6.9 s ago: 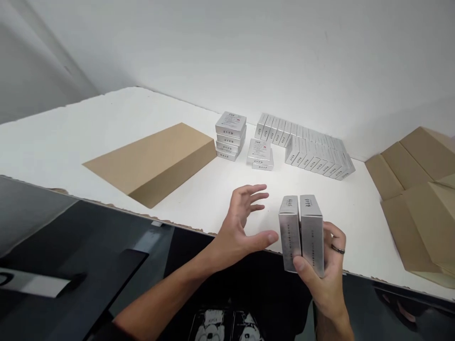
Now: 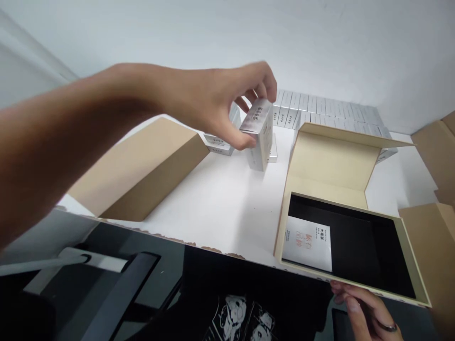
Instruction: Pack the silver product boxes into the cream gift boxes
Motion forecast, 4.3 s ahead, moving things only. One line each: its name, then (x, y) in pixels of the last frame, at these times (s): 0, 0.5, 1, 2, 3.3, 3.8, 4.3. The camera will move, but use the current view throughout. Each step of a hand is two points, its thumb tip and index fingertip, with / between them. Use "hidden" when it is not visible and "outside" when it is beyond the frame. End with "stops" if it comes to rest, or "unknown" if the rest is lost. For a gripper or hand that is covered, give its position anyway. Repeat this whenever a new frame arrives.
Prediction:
silver product box: (259, 133) (296, 198) (331, 260) (311, 241) stops
silver product box: hidden (258, 139) (258, 139) (266, 139) (401, 241) (387, 246) (375, 250)
left hand: (251, 139)/(269, 108) (352, 281)/(349, 253) (327, 278)/(339, 222) (268, 149)/(252, 125) (418, 203)/(393, 230) unknown

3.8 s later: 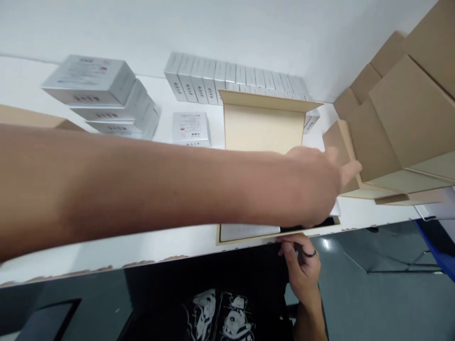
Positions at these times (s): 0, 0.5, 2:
silver product box: (317, 198) (311, 205) (305, 211)
silver product box: (191, 130) (191, 130) (190, 144)

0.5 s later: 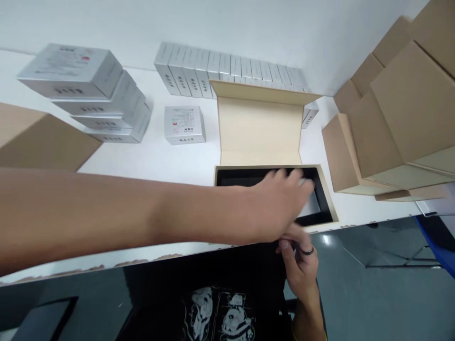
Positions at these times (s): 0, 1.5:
silver product box: (184, 124) (181, 139)
left hand: (313, 227)/(305, 205) (185, 156)/(169, 111)

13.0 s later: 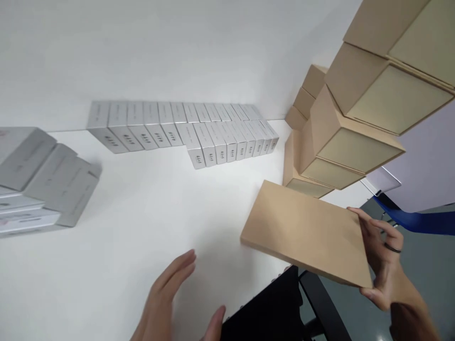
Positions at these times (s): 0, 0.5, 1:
tan and cream gift box: (307, 232) (192, 255) (205, 242)
right hand: (355, 286)/(372, 222) (266, 290)/(274, 204) (257, 254)/(278, 244)

